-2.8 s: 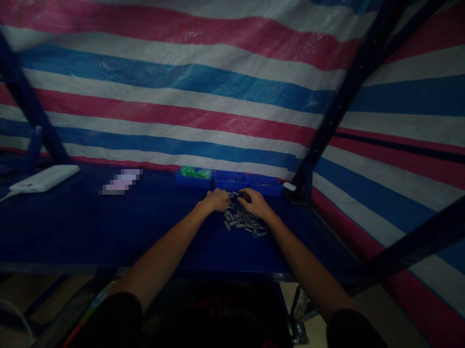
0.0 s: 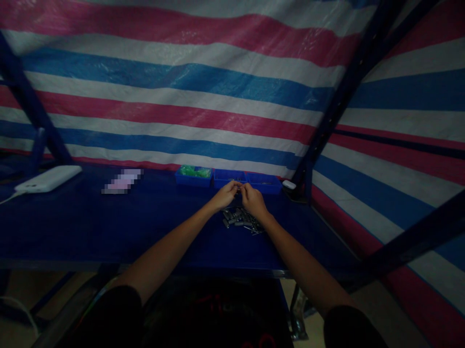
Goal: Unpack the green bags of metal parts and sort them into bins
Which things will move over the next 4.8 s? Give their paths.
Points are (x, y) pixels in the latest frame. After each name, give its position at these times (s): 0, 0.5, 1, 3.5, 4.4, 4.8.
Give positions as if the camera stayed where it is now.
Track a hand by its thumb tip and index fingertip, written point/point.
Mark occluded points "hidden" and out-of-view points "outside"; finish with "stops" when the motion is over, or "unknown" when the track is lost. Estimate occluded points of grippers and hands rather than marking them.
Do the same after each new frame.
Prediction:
small metal screw: (239, 186) (242, 189) (254, 175) hidden hidden hidden
left hand: (237, 187)/(243, 186) (239, 189)/(240, 188) (238, 196)/(234, 199) (252, 195)/(255, 191) (218, 207)/(220, 207) (227, 191)/(227, 195)
right hand: (242, 189)/(240, 191) (245, 185)/(243, 193) (255, 179)/(255, 179) (241, 189)/(238, 190) (263, 179)/(272, 173) (229, 197)/(227, 192)

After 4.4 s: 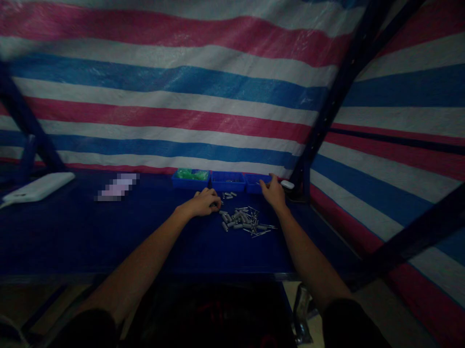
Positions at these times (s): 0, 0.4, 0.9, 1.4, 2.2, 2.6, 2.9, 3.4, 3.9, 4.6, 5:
small metal screw: hidden hidden hidden (225, 196) (227, 193) (226, 194) (246, 176) hidden hidden hidden hidden
left hand: (216, 209)/(218, 209) (225, 193)/(225, 197) (231, 213)/(225, 210) (222, 198)/(223, 200) (224, 190)/(223, 195) (224, 191)/(222, 198) (231, 197)/(229, 202) (239, 219)/(240, 216) (223, 193)/(223, 190) (229, 197)/(230, 195) (225, 190)/(226, 197)
right hand: (261, 180)/(269, 173) (227, 199)/(225, 194) (233, 197)/(231, 198) (228, 201)/(226, 199) (232, 194)/(231, 196) (229, 197)/(230, 198) (247, 178)/(244, 180) (253, 214)/(253, 204) (230, 192)/(227, 188) (233, 192)/(235, 202) (230, 194)/(230, 193)

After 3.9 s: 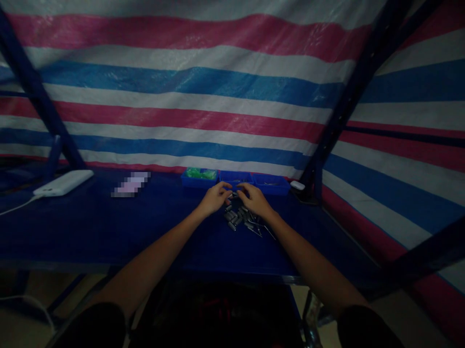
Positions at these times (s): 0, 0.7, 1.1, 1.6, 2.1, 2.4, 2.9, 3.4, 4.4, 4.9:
left hand: (231, 193)/(232, 189) (238, 197)/(239, 195) (233, 189)/(235, 197) (238, 204)/(239, 202) (257, 215)/(256, 215) (287, 260)/(285, 253) (234, 192)/(233, 197) (234, 188)/(233, 191) (234, 203)/(236, 200) (234, 193)/(234, 193)
right hand: (238, 192)/(236, 188) (242, 192)/(244, 202) (239, 194)/(239, 193) (246, 181)/(251, 182) (248, 177)/(248, 181) (258, 172)/(255, 178) (243, 193)/(241, 193) (241, 187)/(241, 196) (241, 192)/(241, 193) (239, 193)/(240, 197)

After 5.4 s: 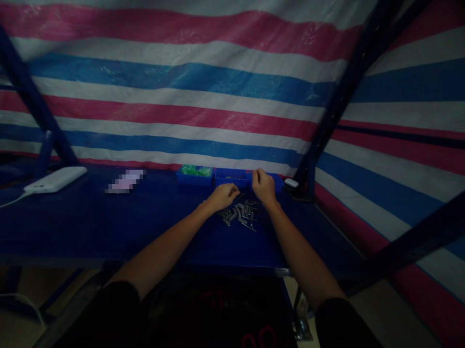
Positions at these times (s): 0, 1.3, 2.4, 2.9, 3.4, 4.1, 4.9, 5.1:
left hand: (239, 193)/(238, 193) (235, 183)/(235, 184) (236, 191)/(236, 192) (240, 193)/(237, 192) (235, 187)/(235, 185) (235, 187)/(233, 193) (234, 197)/(234, 197) (224, 197)/(225, 198)
right hand: (254, 173)/(252, 177) (241, 184)/(242, 191) (244, 191)/(242, 189) (241, 182)/(241, 184) (241, 183)/(240, 183) (246, 178)/(246, 179) (240, 190)/(238, 190) (235, 196)/(233, 194)

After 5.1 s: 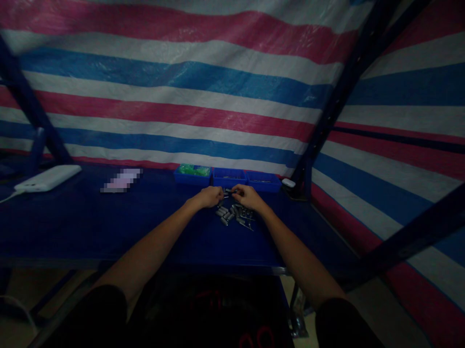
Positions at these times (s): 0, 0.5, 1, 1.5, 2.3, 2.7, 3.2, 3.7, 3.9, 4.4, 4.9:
small metal screw: (228, 192) (231, 189) (229, 188) (274, 161) hidden hidden hidden hidden hidden hidden hidden
small metal screw: hidden hidden hidden hidden (232, 189) (232, 187) (248, 170) hidden hidden hidden hidden
left hand: (221, 196)/(222, 198) (226, 190)/(227, 190) (226, 183)/(225, 190) (233, 198)/(237, 196) (229, 190)/(228, 190) (226, 185)/(227, 187) (235, 195)/(233, 197) (240, 201)/(242, 202) (235, 196)/(236, 199) (228, 187)/(229, 191) (232, 184)/(233, 189)
right hand: (232, 196)/(230, 194) (234, 187)/(234, 193) (232, 190)/(232, 192) (275, 165)/(275, 164) (236, 188)/(236, 192) (235, 187)/(236, 191) (251, 173)/(249, 177) (252, 179)/(254, 190) (249, 178)/(247, 190) (237, 190)/(236, 189) (238, 186)/(239, 194)

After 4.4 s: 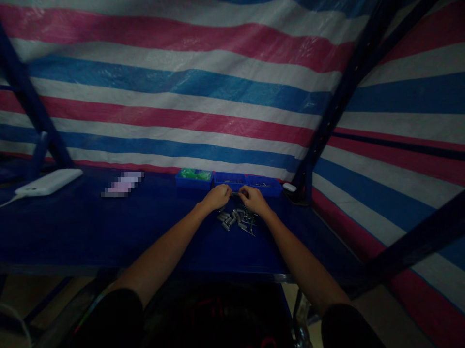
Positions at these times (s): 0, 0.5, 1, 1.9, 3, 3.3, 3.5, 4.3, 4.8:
left hand: (230, 191)/(231, 196) (235, 189)/(235, 193) (236, 187)/(235, 191) (242, 205)/(244, 208) (234, 185)/(231, 192) (233, 183)/(230, 193) (232, 182)/(233, 188) (234, 186)/(233, 192) (235, 199)/(233, 199)
right hand: (239, 195)/(238, 193) (240, 191)/(241, 198) (241, 188)/(242, 195) (247, 189)/(249, 198) (239, 192)/(238, 196) (238, 192)/(238, 192) (240, 190)/(241, 195) (247, 184)/(246, 188) (245, 192)/(245, 193)

